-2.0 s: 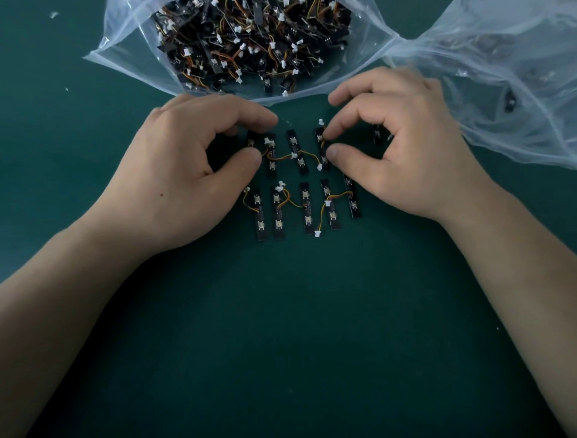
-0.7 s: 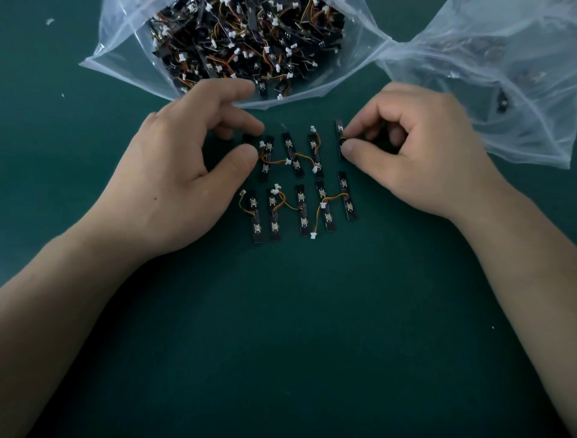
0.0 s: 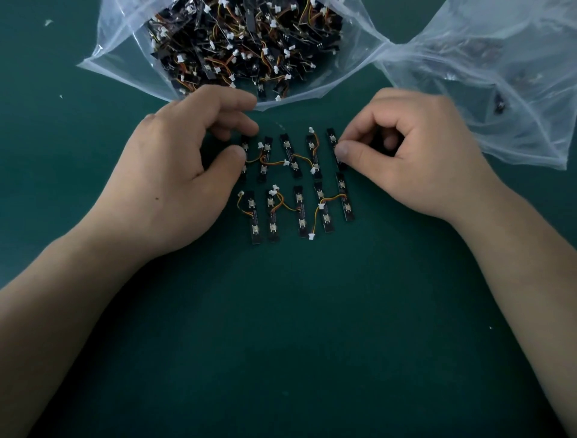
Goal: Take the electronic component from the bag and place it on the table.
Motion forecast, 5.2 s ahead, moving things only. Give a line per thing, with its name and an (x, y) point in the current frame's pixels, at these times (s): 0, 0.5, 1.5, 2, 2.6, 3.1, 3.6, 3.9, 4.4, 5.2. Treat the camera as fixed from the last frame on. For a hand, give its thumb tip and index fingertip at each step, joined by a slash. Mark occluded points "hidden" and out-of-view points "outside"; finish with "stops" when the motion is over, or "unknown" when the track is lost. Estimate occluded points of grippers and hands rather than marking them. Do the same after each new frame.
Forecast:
black circuit strip with orange wire: (244, 157) (245, 158) (244, 158) (244, 158) (244, 158) (254, 158) (271, 154) (281, 158) (283, 158) hidden
black circuit strip with orange wire: (265, 158) (265, 158) (265, 158) (265, 158) (265, 158) (272, 156) (288, 153) (292, 149) (293, 151) hidden
black circuit strip with orange wire: (335, 148) (337, 148) (336, 149) (336, 149) (336, 149) (335, 149) (326, 156) (326, 156) (325, 156) hidden
black circuit strip with orange wire: (253, 218) (253, 218) (253, 218) (253, 218) (253, 218) (253, 218) (253, 218) (253, 218) (253, 218) (265, 232)
black circuit strip with orange wire: (272, 216) (272, 216) (272, 216) (272, 216) (272, 216) (272, 216) (272, 216) (272, 216) (272, 216) (274, 230)
black circuit strip with orange wire: (300, 211) (300, 211) (300, 211) (300, 211) (300, 211) (300, 211) (300, 211) (300, 211) (300, 211) (297, 229)
black circuit strip with orange wire: (323, 207) (323, 207) (323, 207) (323, 207) (323, 207) (323, 207) (323, 207) (323, 207) (323, 207) (305, 229)
black circuit strip with orange wire: (345, 197) (345, 197) (345, 197) (345, 197) (345, 197) (345, 197) (345, 197) (345, 197) (339, 200) (313, 227)
left hand: (234, 149)/(250, 102) (232, 151)/(252, 103) (188, 141)/(222, 135) (192, 141)/(222, 135) (197, 152)/(224, 151) (216, 160)/(250, 157) (228, 170)/(272, 155) (237, 156)/(280, 158) (230, 211)/(274, 159) (250, 218)/(303, 214)
right hand: (336, 145)/(342, 149) (336, 142)/(346, 147) (377, 114)/(356, 117) (381, 113)/(356, 118) (385, 139)/(355, 145) (373, 149)/(346, 148) (364, 155)/(326, 148) (363, 153)/(327, 141) (344, 182)/(327, 67) (320, 173)/(272, 144)

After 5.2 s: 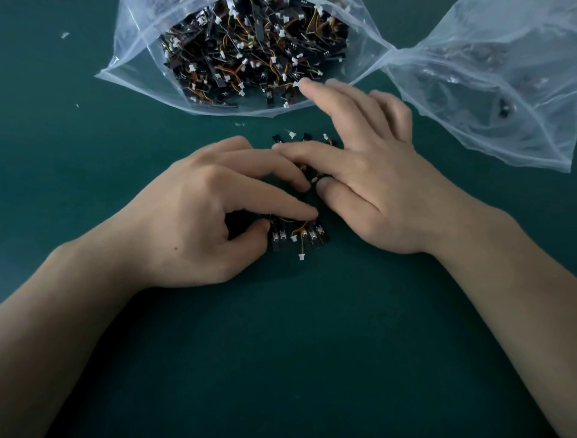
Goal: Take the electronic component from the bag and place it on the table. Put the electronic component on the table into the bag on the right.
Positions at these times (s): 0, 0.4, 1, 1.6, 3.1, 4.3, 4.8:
black circuit strip with orange wire: (305, 232) (290, 225) (288, 215) hidden hidden hidden (312, 200)
black circuit strip with orange wire: (313, 232) (303, 227) (296, 212) hidden hidden hidden (327, 200)
black circuit strip with orange wire: (321, 230) (307, 218) (308, 207) hidden hidden hidden hidden
left hand: (259, 222)/(311, 217) (262, 220)/(290, 220) (264, 204)/(283, 200) (277, 196)/(284, 164) (275, 185)/(296, 174) (266, 189)/(296, 172) (275, 196)/(297, 175)
right hand: (327, 177)/(280, 149) (337, 146)/(334, 136) (318, 160)/(308, 150) (273, 206)/(335, 172) (306, 179)/(325, 181) (314, 180)/(313, 181) (408, 110)/(414, 101)

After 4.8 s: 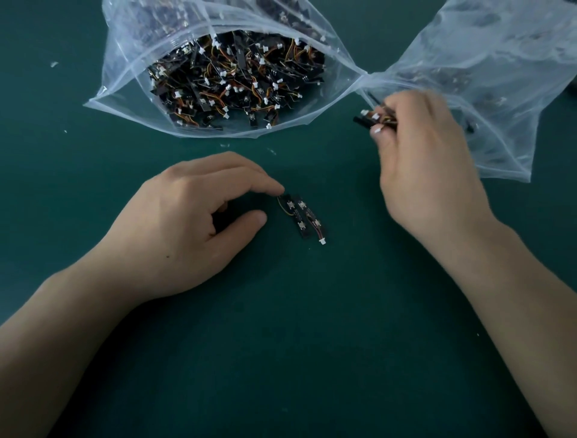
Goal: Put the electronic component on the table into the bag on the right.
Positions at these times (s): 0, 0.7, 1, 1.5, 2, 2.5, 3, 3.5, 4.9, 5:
black circuit strip with orange wire: (296, 216) (296, 216) (296, 216) (296, 216) (296, 216) (296, 216) (296, 216) (296, 216) (289, 193) (292, 189)
mostly empty clear zip bag: (482, 84) (488, 67) (484, 56) (485, 54) (485, 54) (478, 54) (476, 55) (477, 59) (468, 47) (468, 47)
left hand: (259, 213)/(279, 192) (260, 212)/(280, 197) (260, 213)/(278, 201) (260, 213)/(279, 202) (261, 213)/(280, 203) (260, 212)/(279, 201) (260, 212)/(279, 202) (261, 214)/(279, 204) (259, 218)/(279, 174) (260, 217)/(278, 174)
right hand: (381, 129)/(386, 121) (424, 124)/(425, 128) (429, 105)/(423, 112) (435, 93)/(436, 75) (418, 115)/(449, 96) (422, 122)/(417, 88) (416, 115)/(415, 110) (425, 124)/(413, 115) (299, 196)/(297, 189) (302, 189)/(301, 188)

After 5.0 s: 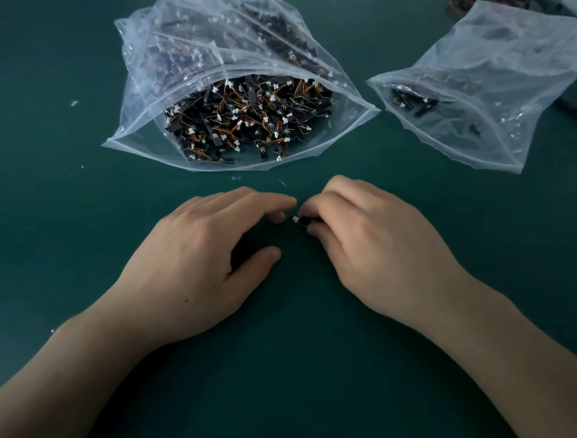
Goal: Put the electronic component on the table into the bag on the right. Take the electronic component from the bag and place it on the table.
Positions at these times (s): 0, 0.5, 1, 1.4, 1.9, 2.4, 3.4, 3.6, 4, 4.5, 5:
black circuit strip with orange wire: (304, 221) (423, 134) (434, 117) hidden hidden hidden hidden hidden hidden hidden hidden
mostly empty clear zip bag: (480, 86) (489, 74) (490, 85) (496, 86) (498, 95) (496, 100) (496, 109) stops
left hand: (272, 252)/(290, 207) (274, 248)/(292, 224) (274, 246)/(291, 231) (274, 247)/(290, 234) (274, 247)/(290, 234) (275, 247)/(290, 234) (281, 219)/(278, 205) (264, 221)/(263, 206) (253, 235)/(264, 224) (295, 210)/(288, 212) (282, 202)/(302, 208)
right hand: (314, 222)/(312, 219) (429, 139)/(423, 144) (440, 122)/(432, 124) (423, 139)/(439, 116) (417, 134)/(425, 131) (423, 140)/(428, 138) (359, 174)/(352, 171) (318, 179)/(309, 157) (271, 146)/(271, 112) (303, 140)/(279, 103) (307, 122)/(293, 99)

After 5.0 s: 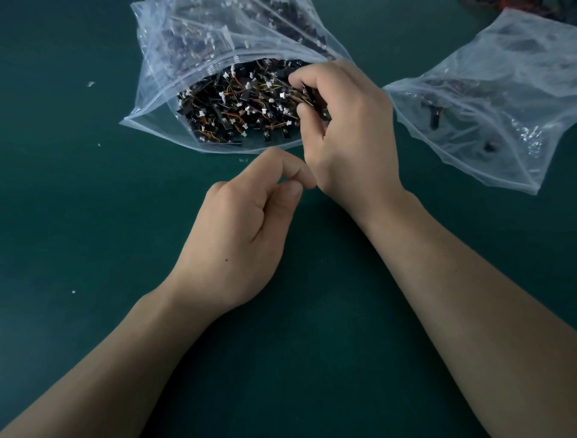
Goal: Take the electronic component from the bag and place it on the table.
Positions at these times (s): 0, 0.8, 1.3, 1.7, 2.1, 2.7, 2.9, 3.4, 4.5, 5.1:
bunch of black wired circuit strips: (311, 99) (305, 112) (306, 176) (290, 200) (288, 201) hidden hidden hidden hidden hidden
black circuit strip with orange wire: hidden hidden hidden (286, 229) (286, 229) (279, 223) (264, 216) (263, 217) hidden (249, 191)
black circuit strip with orange wire: hidden hidden hidden hidden (271, 197) (279, 195) (279, 195) (279, 195) (273, 203) (291, 205)
black circuit strip with orange wire: hidden hidden hidden hidden (290, 182) (336, 162) (336, 172) hidden (305, 182) (305, 182)
black circuit strip with orange wire: hidden hidden hidden hidden (312, 187) (319, 231) stops
left hand: (286, 182)/(303, 188) (295, 174)/(300, 176) (258, 181)/(269, 146) (246, 198)/(280, 174) (247, 193)/(252, 183) (250, 191)/(266, 172) (221, 189)/(264, 167) (233, 202)/(243, 181) (246, 191)/(253, 180) (236, 187)/(242, 158)
right hand: (312, 108)/(300, 85) (300, 122)/(292, 98) (310, 187)/(309, 157) (327, 175)/(318, 166) (303, 193)/(303, 190) (354, 134)/(352, 157) (347, 135)/(346, 150) (311, 179)/(312, 175) (292, 191)/(307, 189) (307, 205)/(320, 206)

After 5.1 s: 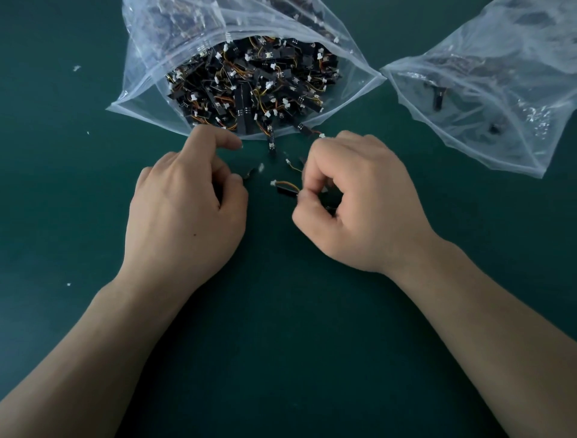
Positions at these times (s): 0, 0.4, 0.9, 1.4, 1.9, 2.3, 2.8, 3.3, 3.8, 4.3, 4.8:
black circuit strip with orange wire: (245, 179) (240, 172) (234, 179) (248, 189) (249, 188) (249, 188) (251, 190) (254, 189) (252, 197) stops
black circuit strip with orange wire: (288, 192) (275, 196) (277, 199) (278, 208) (279, 210) (274, 208) (272, 212) (268, 200) (266, 200) (273, 191) (276, 191)
black circuit strip with orange wire: (303, 165) (303, 165) (303, 165) hidden hidden hidden hidden hidden (303, 165) (305, 169) (296, 179)
left hand: (231, 175)/(237, 145) (218, 179)/(230, 149) (221, 182)/(241, 169) (213, 184)/(240, 158) (246, 200)/(267, 174) (249, 198)/(249, 172) (247, 201)/(255, 169) (248, 199)/(254, 168) (275, 215)/(267, 168) (275, 207)/(264, 170) (273, 209)/(267, 163)
right hand: (305, 193)/(319, 194) (280, 203)/(303, 204) (278, 202)/(301, 211) (305, 208)/(272, 196) (304, 210)/(273, 199) (282, 212)/(278, 194) (299, 220)/(275, 192) (278, 208)/(270, 180) (315, 179)/(311, 172) (319, 166)/(329, 179) (309, 173)/(325, 187)

